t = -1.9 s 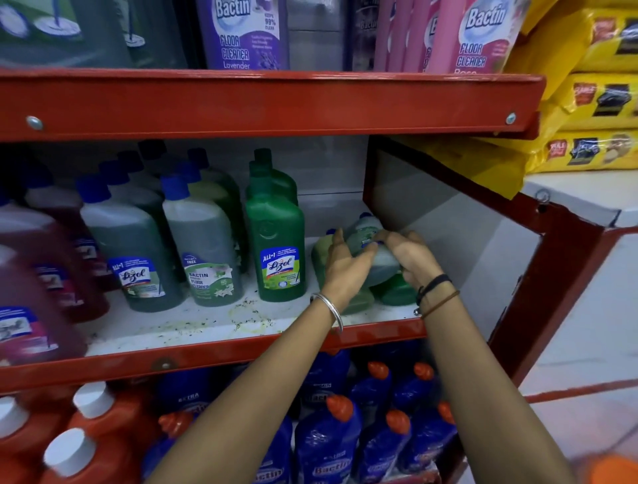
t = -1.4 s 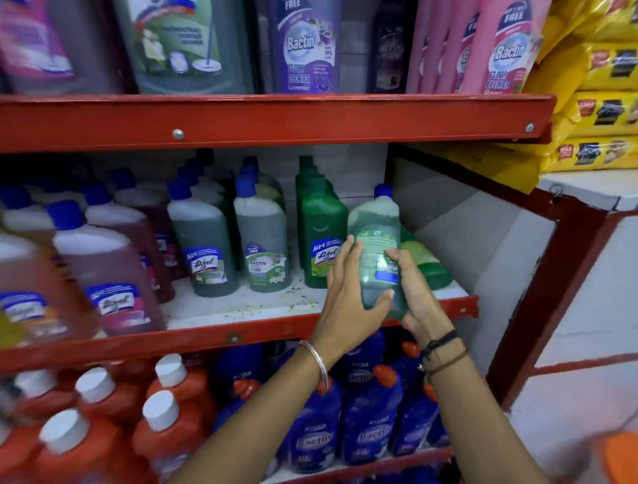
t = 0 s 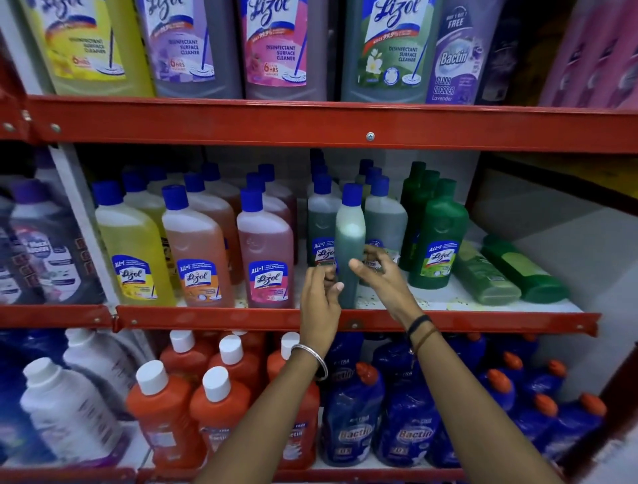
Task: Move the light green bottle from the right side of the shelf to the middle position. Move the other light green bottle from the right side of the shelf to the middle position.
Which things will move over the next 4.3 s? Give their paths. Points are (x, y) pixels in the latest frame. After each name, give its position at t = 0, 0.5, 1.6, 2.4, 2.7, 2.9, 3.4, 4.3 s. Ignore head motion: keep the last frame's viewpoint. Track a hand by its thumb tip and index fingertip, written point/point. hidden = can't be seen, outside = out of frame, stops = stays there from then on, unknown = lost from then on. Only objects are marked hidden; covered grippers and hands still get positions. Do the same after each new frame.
pale green Lizol bottle with blue cap: (349, 250) (332, 251) stops
light green Bactin bottle with blue cap: (484, 273) (484, 273) (482, 261) (419, 245) (396, 250) (398, 252) (410, 250) (393, 254)
left hand: (340, 282)/(338, 268) (356, 281)/(308, 259) (493, 276)/(487, 273) (420, 299)/(402, 248) (391, 299)/(376, 258) (394, 300)/(376, 263) (387, 287)/(392, 281) (382, 292)/(366, 258)
right hand: (350, 260)/(355, 248) (347, 259)/(340, 252) (492, 265)/(494, 269) (418, 283)/(431, 253) (397, 282)/(411, 253) (402, 287)/(415, 258) (412, 268)/(413, 254) (413, 267)/(403, 252)

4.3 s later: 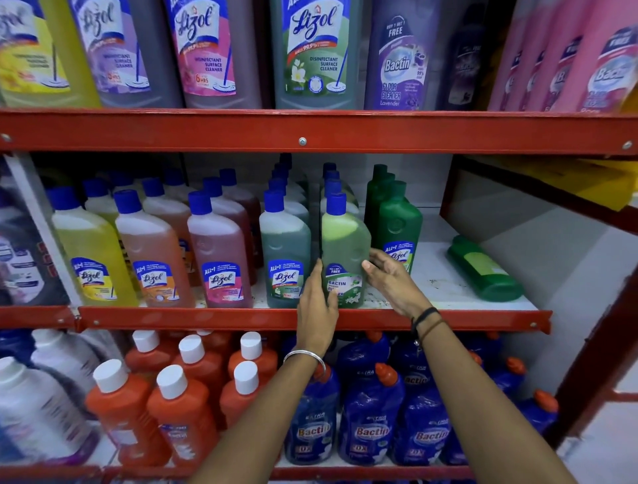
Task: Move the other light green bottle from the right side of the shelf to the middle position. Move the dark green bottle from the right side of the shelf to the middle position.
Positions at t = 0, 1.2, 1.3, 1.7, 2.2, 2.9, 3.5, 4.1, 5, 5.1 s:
dark green Lizol bottle with green cap: (484, 269) (480, 268) (478, 260) (452, 249) (434, 242) (414, 251) (426, 249) (412, 254) stops
left hand: (333, 292)/(319, 259) (494, 277)/(474, 279) (494, 281)/(473, 281) (454, 292)/(443, 270) (420, 292)/(415, 270) (399, 290)/(393, 268) (410, 289)/(405, 269) (393, 301)/(380, 259) (377, 314)/(371, 271) (352, 315)/(342, 266)
right hand: (364, 266)/(356, 253) (482, 266)/(487, 270) (480, 266)/(484, 266) (455, 272)/(472, 252) (399, 254)/(422, 244) (392, 263)/(429, 257) (414, 257)/(433, 249) (421, 255)/(417, 244) (441, 285)/(442, 273) (408, 296)/(404, 269)

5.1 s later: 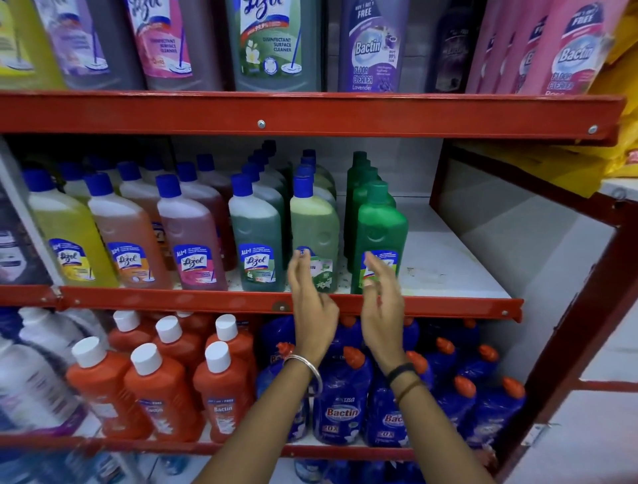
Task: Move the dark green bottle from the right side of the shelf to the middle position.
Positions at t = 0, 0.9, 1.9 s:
left hand: (316, 298)/(307, 249) (295, 303)/(288, 252) (235, 307)/(221, 246)
right hand: (369, 280)/(368, 254) (330, 279)/(339, 259) (272, 281)/(282, 251)

